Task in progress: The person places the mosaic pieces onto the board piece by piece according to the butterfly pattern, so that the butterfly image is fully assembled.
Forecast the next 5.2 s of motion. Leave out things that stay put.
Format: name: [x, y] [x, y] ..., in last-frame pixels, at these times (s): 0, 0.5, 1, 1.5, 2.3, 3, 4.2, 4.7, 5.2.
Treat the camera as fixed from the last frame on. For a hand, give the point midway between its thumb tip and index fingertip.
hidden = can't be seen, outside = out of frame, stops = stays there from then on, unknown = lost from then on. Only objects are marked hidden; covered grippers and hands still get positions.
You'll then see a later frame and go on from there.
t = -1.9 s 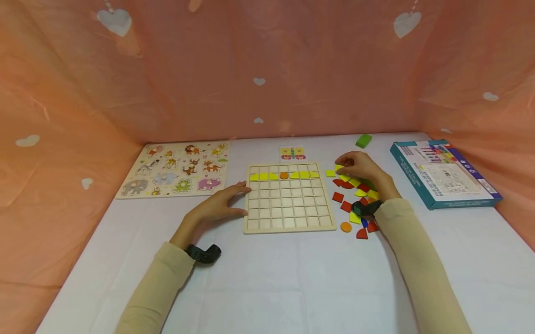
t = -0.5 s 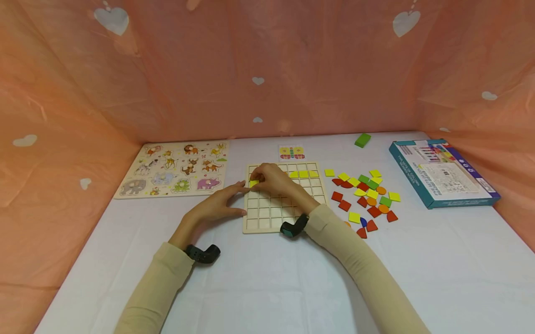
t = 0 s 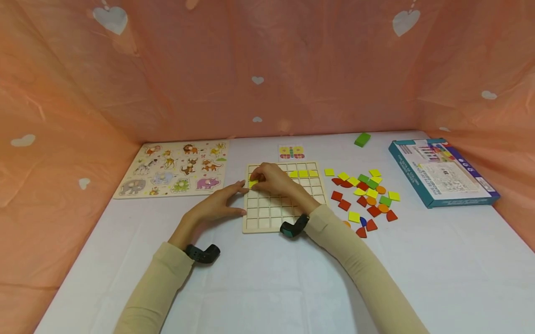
orange round tile: [380, 189] [380, 189] [380, 189] [380, 189] [379, 189] [320, 165] [261, 184] stops
right hand: [247, 184] [247, 184] [260, 174] [347, 172] [375, 189] [314, 167] [254, 185] [255, 183] [282, 171]

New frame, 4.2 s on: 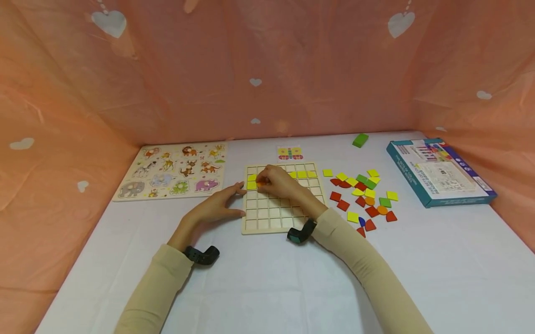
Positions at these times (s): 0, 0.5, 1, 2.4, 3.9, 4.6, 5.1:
yellow square tile: [328, 173] [328, 173] hidden [299, 162] [272, 184] stops
right hand: [253, 186] [254, 185] [280, 172] [295, 164] [281, 172] [356, 175] [356, 176]

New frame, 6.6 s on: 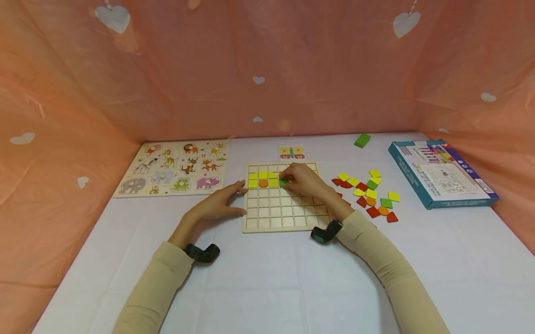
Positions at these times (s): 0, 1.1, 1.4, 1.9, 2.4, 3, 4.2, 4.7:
yellow square tile: [344, 176] [344, 176] [343, 175] [340, 171] [326, 163] [295, 179] stops
right hand: [278, 183] [331, 167] [339, 174] [336, 171] [321, 166] [290, 180] [306, 169] [358, 179]

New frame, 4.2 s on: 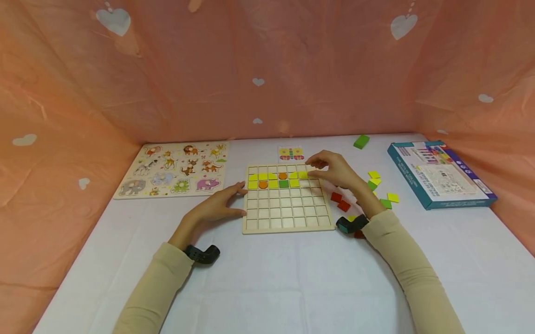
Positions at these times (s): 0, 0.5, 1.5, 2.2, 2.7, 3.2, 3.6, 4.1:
orange round tile: [370, 202] [370, 202] [370, 200] [315, 175] [305, 182] stops
right hand: [305, 170] [358, 180] [365, 200] [311, 178] [300, 183] [300, 183] [331, 164] [373, 168]

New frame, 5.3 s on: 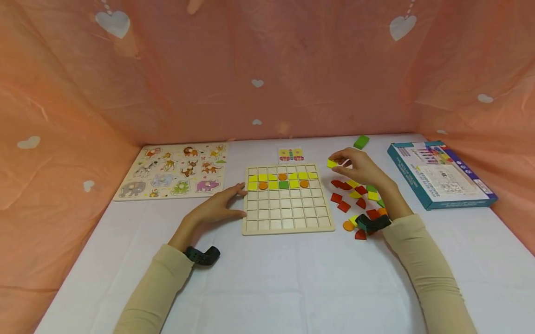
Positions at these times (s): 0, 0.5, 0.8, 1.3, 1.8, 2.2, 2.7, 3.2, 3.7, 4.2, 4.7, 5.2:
yellow square tile: [333, 164] [316, 182] stops
yellow quarter-circle tile: [371, 181] [371, 181] [371, 181] [371, 181] [371, 181] [371, 181] [364, 175] [362, 175] [298, 170] [256, 188] [253, 193] [252, 193]
right hand: [330, 166] [311, 182] [311, 183] [310, 183] [338, 163] [362, 174] [357, 177] [356, 176] [293, 173] [250, 190] [249, 195] [248, 195]

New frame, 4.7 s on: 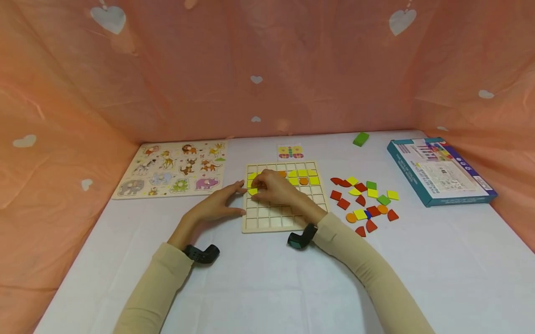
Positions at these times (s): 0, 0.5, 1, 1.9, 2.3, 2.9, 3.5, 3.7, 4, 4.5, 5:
yellow square tile: [352, 180] [352, 180] [352, 180] [352, 180] [352, 180] [354, 176] [275, 176] [263, 186] [260, 191] stops
right hand: [248, 193] [247, 194] [248, 193] [339, 173] [346, 180] [347, 177] [272, 179] [258, 187] [256, 192] [255, 192] [295, 174]

